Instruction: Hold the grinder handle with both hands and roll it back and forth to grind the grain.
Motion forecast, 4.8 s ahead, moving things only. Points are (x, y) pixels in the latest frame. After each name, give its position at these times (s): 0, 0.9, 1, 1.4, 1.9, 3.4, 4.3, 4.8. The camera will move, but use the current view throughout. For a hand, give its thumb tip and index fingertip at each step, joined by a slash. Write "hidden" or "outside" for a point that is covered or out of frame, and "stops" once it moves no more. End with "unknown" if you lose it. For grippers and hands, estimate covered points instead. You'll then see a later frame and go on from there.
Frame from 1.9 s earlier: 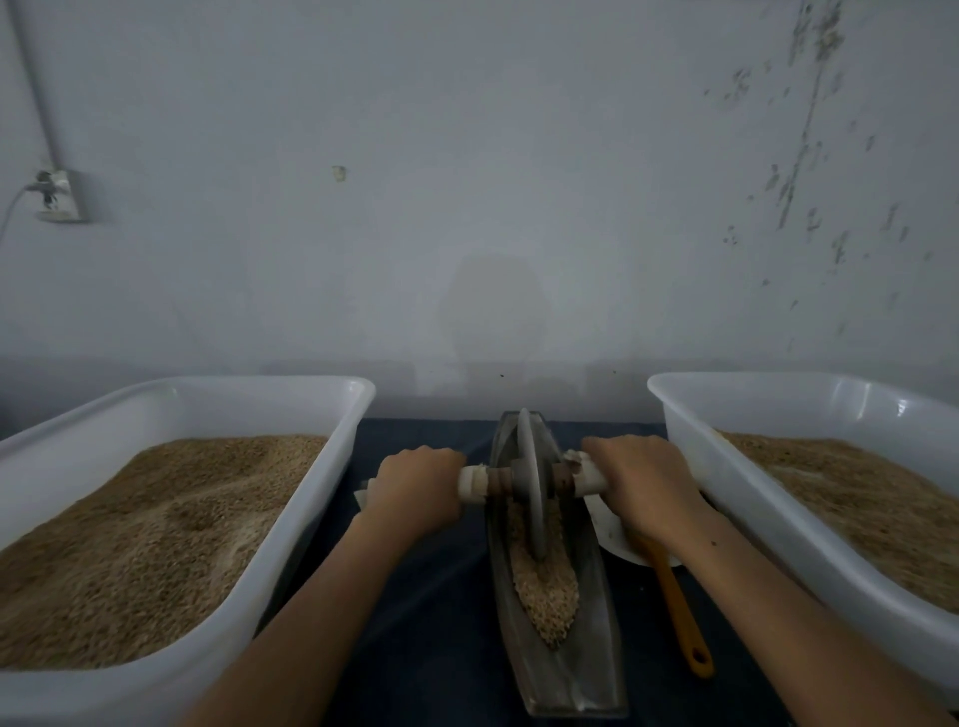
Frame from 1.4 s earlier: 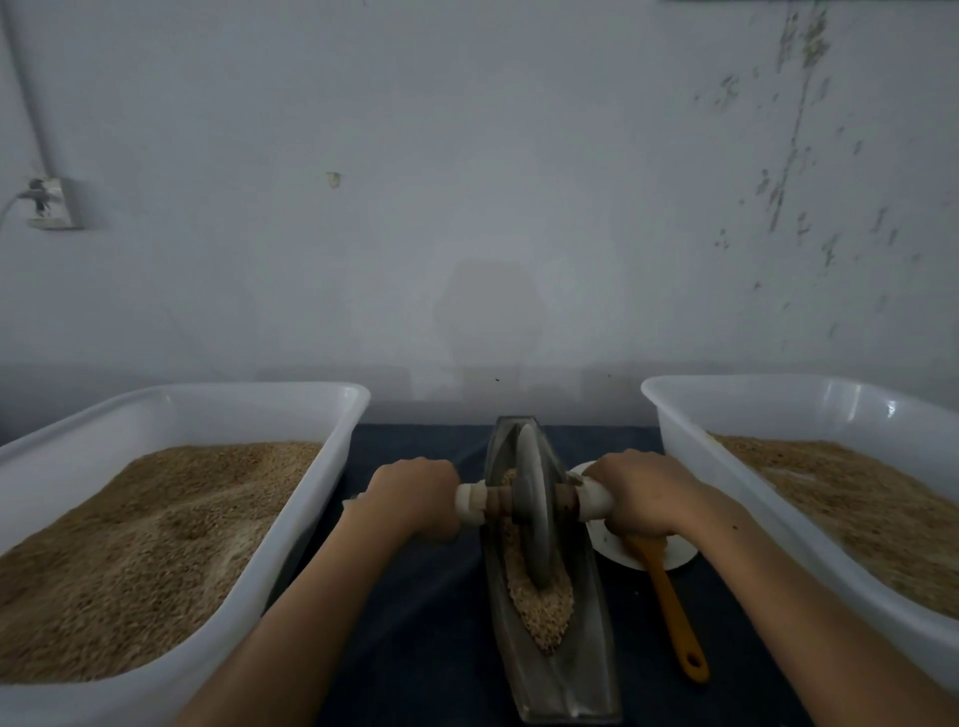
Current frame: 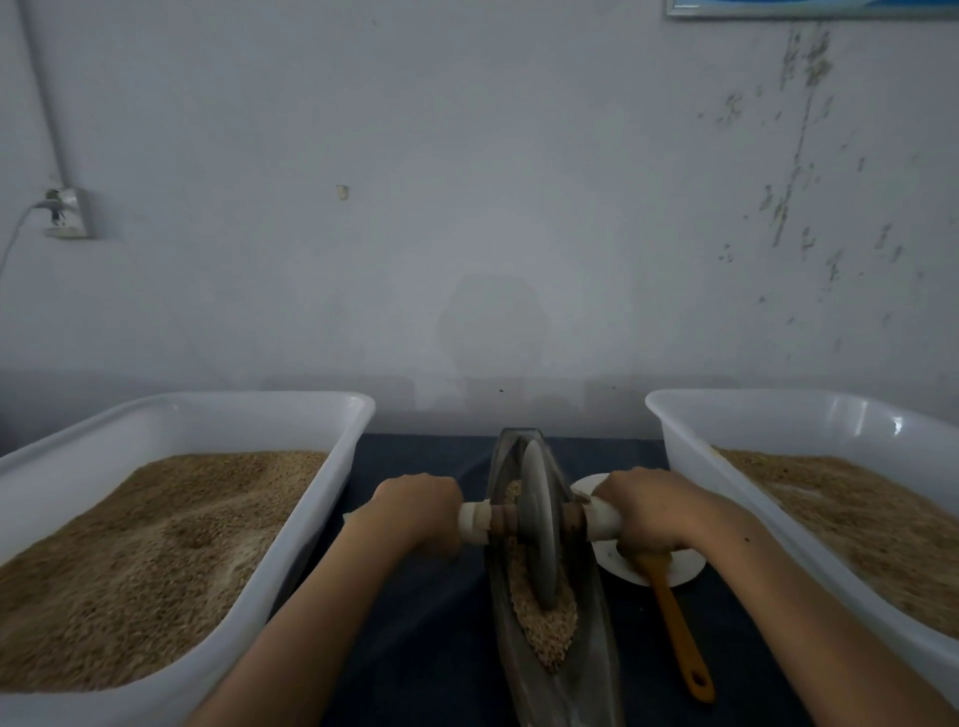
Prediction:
metal grinding wheel with axle handles: (539, 520) (537, 513) (534, 502) (536, 514) (528, 497) (533, 498) (535, 508) (531, 497)
left hand: (452, 550)/(450, 520) (454, 531)/(450, 506) (454, 514)/(452, 499) (450, 535)/(450, 509) (460, 503)/(456, 495) (464, 499)/(459, 487) (455, 525)/(455, 503) (462, 500)/(458, 491)
right hand: (613, 541)/(593, 515) (608, 526)/(589, 510) (603, 501)/(590, 496) (609, 528)/(591, 507) (595, 484)/(588, 484) (601, 491)/(588, 487) (609, 518)/(594, 506) (606, 493)/(594, 493)

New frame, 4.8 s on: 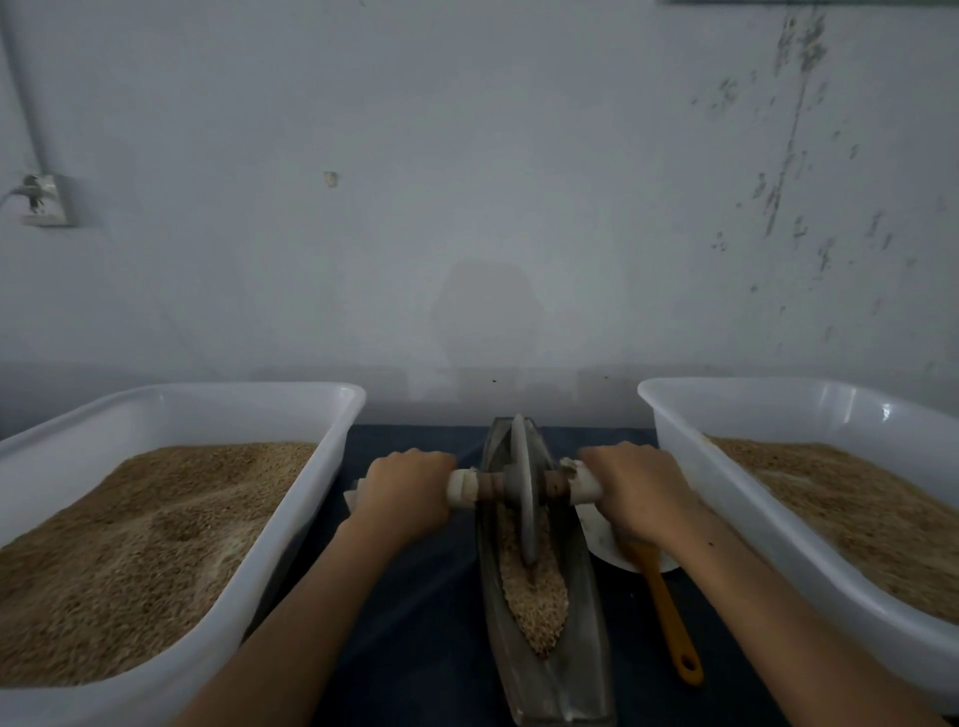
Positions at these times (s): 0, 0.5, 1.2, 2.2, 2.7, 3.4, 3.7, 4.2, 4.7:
metal grinding wheel with axle handles: (523, 486) (525, 500) (531, 502) (529, 485) (531, 505) (530, 507) (522, 487) (529, 501) (527, 498)
left hand: (453, 490)/(449, 481) (445, 526)/(443, 503) (449, 516)/(445, 500) (451, 485)/(448, 473) (446, 518)/(442, 494) (444, 531)/(444, 505) (449, 496)/(446, 485) (446, 527)/(440, 504) (443, 518)/(441, 494)
right hand: (597, 481)/(586, 481) (601, 508)/(586, 494) (604, 521)/(586, 505) (591, 480)/(586, 482) (608, 526)/(591, 509) (609, 532)/(596, 512) (591, 476)/(582, 475) (607, 516)/(590, 501) (606, 512)/(595, 499)

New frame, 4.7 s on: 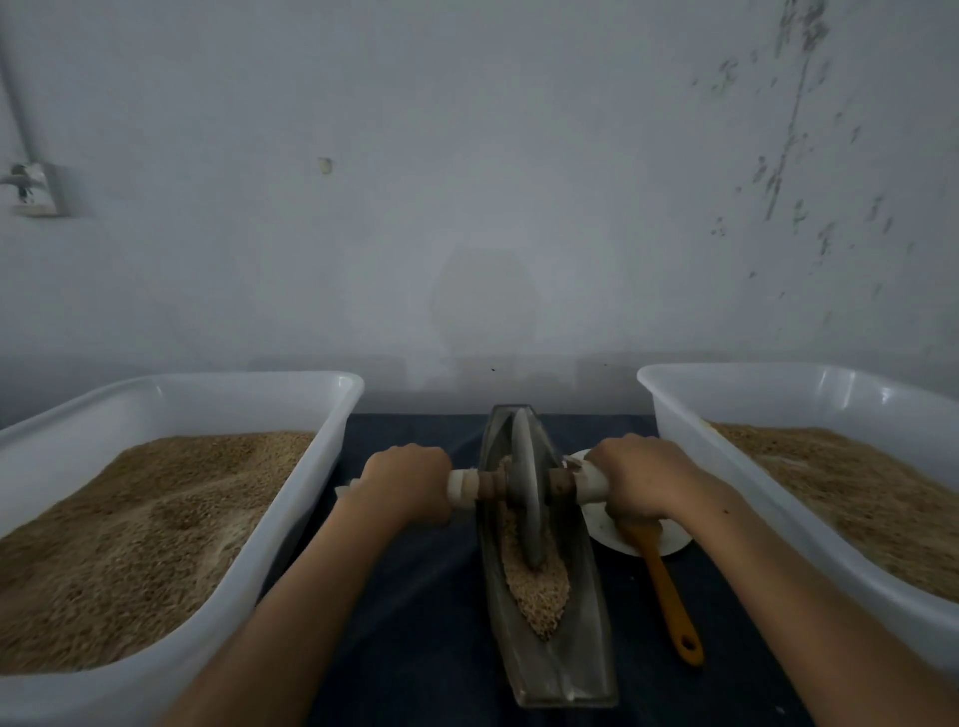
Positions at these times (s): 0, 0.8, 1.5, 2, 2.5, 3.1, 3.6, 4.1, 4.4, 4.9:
left hand: (443, 504)/(441, 481) (444, 510)/(442, 488) (446, 501)/(443, 483) (451, 479)/(445, 471) (443, 525)/(441, 498) (445, 498)/(445, 479) (452, 479)/(449, 471) (448, 506)/(447, 488) (455, 476)/(449, 465) (450, 491)/(446, 478)
right hand: (606, 497)/(595, 485) (607, 499)/(591, 481) (598, 478)/(584, 467) (595, 469)/(586, 467) (609, 508)/(590, 491) (606, 492)/(592, 482) (596, 456)/(587, 455) (602, 496)/(586, 484) (596, 468)/(587, 466) (603, 487)/(591, 479)

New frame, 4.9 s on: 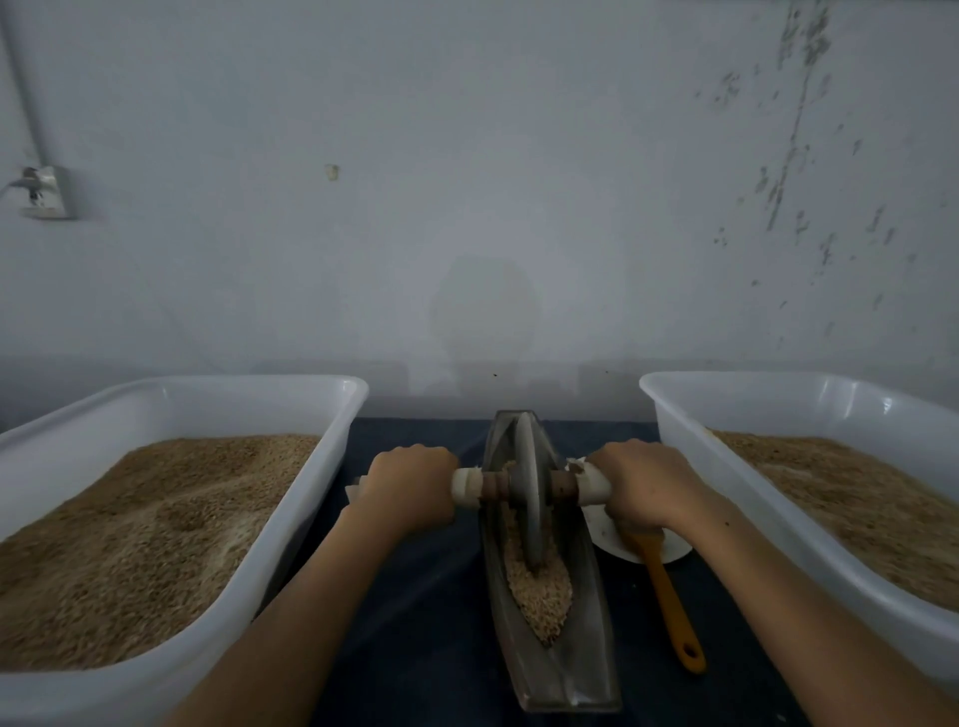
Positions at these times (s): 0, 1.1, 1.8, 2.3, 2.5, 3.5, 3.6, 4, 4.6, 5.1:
left hand: (453, 496)/(449, 483) (447, 506)/(447, 487) (451, 495)/(447, 481) (452, 486)/(448, 477) (451, 498)/(446, 483) (445, 533)/(443, 508) (447, 526)/(444, 503) (452, 501)/(449, 486) (455, 480)/(452, 474) (449, 522)/(448, 498)
right hand: (605, 494)/(594, 486) (602, 484)/(591, 477) (608, 493)/(594, 484) (599, 480)/(587, 472) (603, 489)/(591, 481) (614, 513)/(597, 498) (610, 506)/(594, 495) (602, 487)/(590, 483) (597, 477)/(585, 469) (610, 516)/(597, 501)

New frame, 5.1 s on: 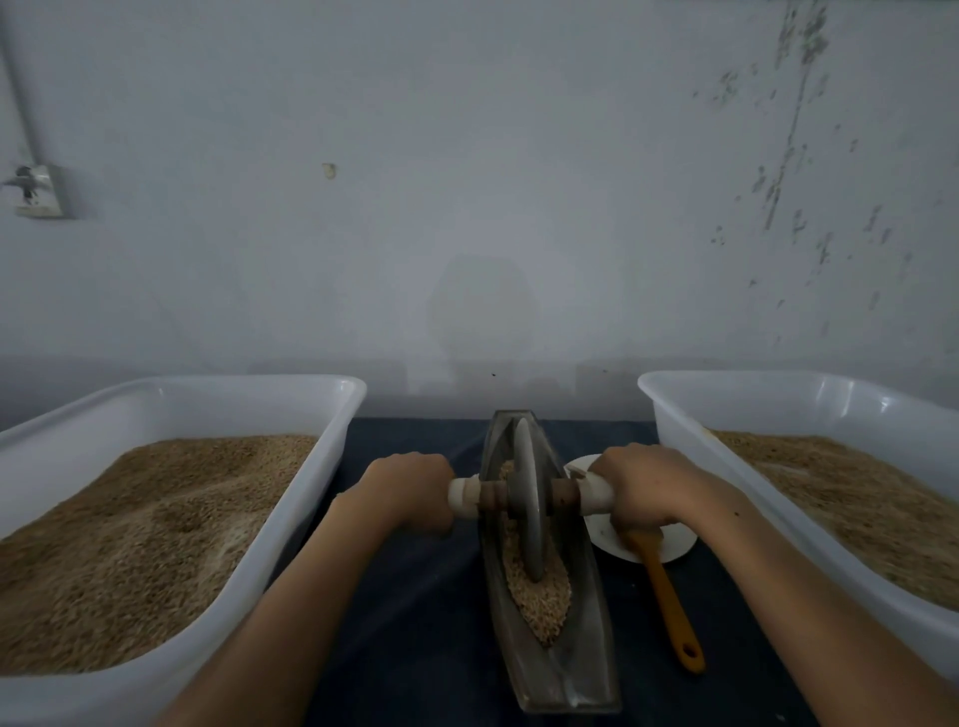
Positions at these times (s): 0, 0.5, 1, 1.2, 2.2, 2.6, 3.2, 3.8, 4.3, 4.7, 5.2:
left hand: (447, 523)/(447, 498) (448, 513)/(447, 495) (455, 492)/(451, 483) (453, 491)/(451, 482) (445, 522)/(449, 496) (455, 483)/(453, 473) (449, 500)/(448, 487) (447, 522)/(448, 493) (452, 484)/(451, 470) (446, 511)/(445, 494) (448, 509)/(448, 488)
right hand: (609, 516)/(595, 501) (608, 499)/(591, 487) (594, 482)/(584, 476) (598, 483)/(588, 478) (610, 519)/(595, 498) (601, 477)/(586, 473) (602, 496)/(587, 487) (611, 523)/(603, 509) (607, 491)/(591, 484) (604, 494)/(588, 486) (608, 505)/(594, 491)

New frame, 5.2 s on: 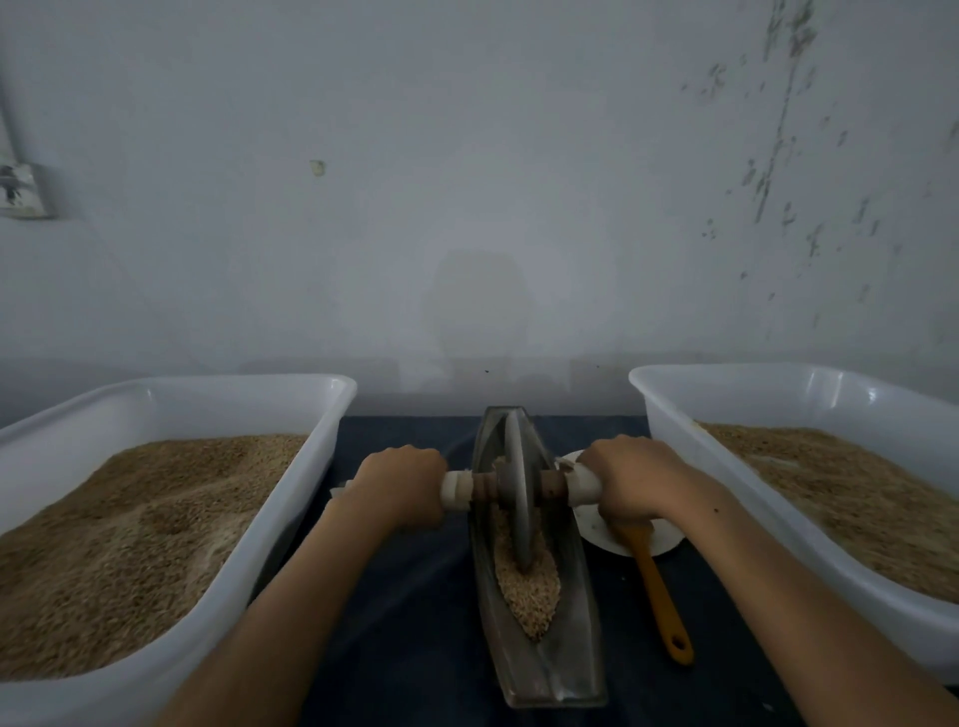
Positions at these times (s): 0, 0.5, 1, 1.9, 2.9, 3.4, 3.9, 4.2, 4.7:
left hand: (440, 506)/(439, 485) (446, 475)/(440, 461) (432, 529)/(435, 501) (436, 509)/(436, 488) (440, 482)/(439, 470) (439, 499)/(436, 481) (435, 527)/(435, 498) (441, 492)/(440, 479) (440, 511)/(440, 486)
right hand: (598, 499)/(585, 485) (590, 477)/(581, 474) (600, 503)/(586, 487) (598, 498)/(583, 485) (591, 475)/(579, 473) (597, 497)/(581, 487) (601, 511)/(585, 497) (593, 486)/(580, 479) (602, 517)/(587, 501)

